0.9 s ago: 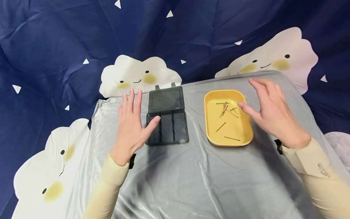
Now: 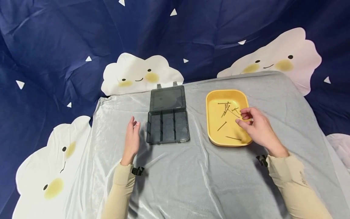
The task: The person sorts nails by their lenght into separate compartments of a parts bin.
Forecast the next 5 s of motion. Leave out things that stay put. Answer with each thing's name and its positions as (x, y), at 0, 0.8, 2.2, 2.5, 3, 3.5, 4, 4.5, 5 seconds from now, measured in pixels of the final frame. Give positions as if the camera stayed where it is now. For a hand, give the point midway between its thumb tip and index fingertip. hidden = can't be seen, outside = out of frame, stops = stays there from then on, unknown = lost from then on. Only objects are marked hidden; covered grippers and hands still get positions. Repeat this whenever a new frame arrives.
long dark nail: (234, 138) (234, 138) (232, 138) (232, 138) (230, 136) (229, 132) (229, 128) (227, 123) (226, 117)
left hand: (140, 119) (150, 129) (153, 132) (154, 133) (156, 135) stops
right hand: (242, 116) (237, 135) (237, 138) (237, 138) (236, 137) (235, 133) (234, 130) (233, 125) (229, 119)

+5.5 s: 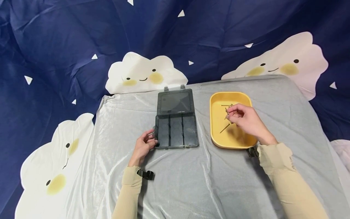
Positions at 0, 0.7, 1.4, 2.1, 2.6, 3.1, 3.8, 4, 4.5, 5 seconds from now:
long dark nail: (228, 113) (216, 110) (195, 112) (180, 118) (176, 126) (175, 129) (175, 132) stops
right hand: (230, 116) (218, 111) (198, 113) (185, 121) (181, 126) (180, 128) (184, 121) (186, 118) (199, 114) (216, 114)

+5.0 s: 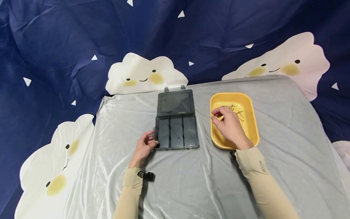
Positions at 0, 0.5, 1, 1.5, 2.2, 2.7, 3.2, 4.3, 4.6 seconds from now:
long dark nail: (225, 129) (225, 129) (225, 129) (224, 131) (226, 137) stops
right hand: (217, 115) (229, 123) (230, 130) (228, 130) (232, 136) stops

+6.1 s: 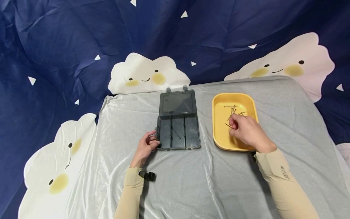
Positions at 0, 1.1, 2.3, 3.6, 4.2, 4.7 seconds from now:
long dark nail: (230, 127) (220, 118) (197, 122) (181, 124) (180, 125) (177, 125)
right hand: (236, 128) (225, 121) (200, 123) (185, 126) (185, 126) (187, 123)

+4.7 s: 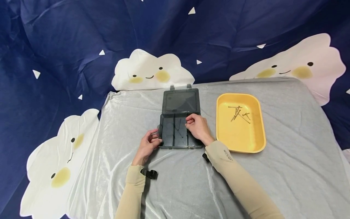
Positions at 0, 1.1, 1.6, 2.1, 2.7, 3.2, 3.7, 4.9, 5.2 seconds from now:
long dark nail: (234, 107) (234, 107) (234, 107) (234, 107) (234, 107) (234, 107) (234, 107) (226, 118) (226, 119)
right hand: (190, 122) (196, 115) (209, 102) (230, 91) (235, 102) (236, 108) (235, 109) (230, 118) (231, 119)

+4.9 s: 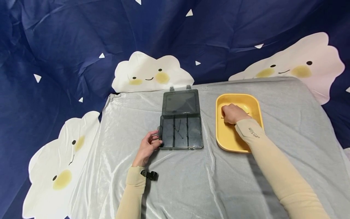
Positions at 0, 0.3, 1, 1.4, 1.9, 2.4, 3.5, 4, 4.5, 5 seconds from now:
long dark nail: (226, 118) (226, 119) (225, 120) (225, 119) (223, 116) (223, 113) (221, 108) (219, 106) (215, 106) (208, 108)
right hand: (230, 118) (230, 120) (229, 120) (230, 119) (227, 117) (227, 115) (225, 109) (223, 107) (218, 107) (210, 110)

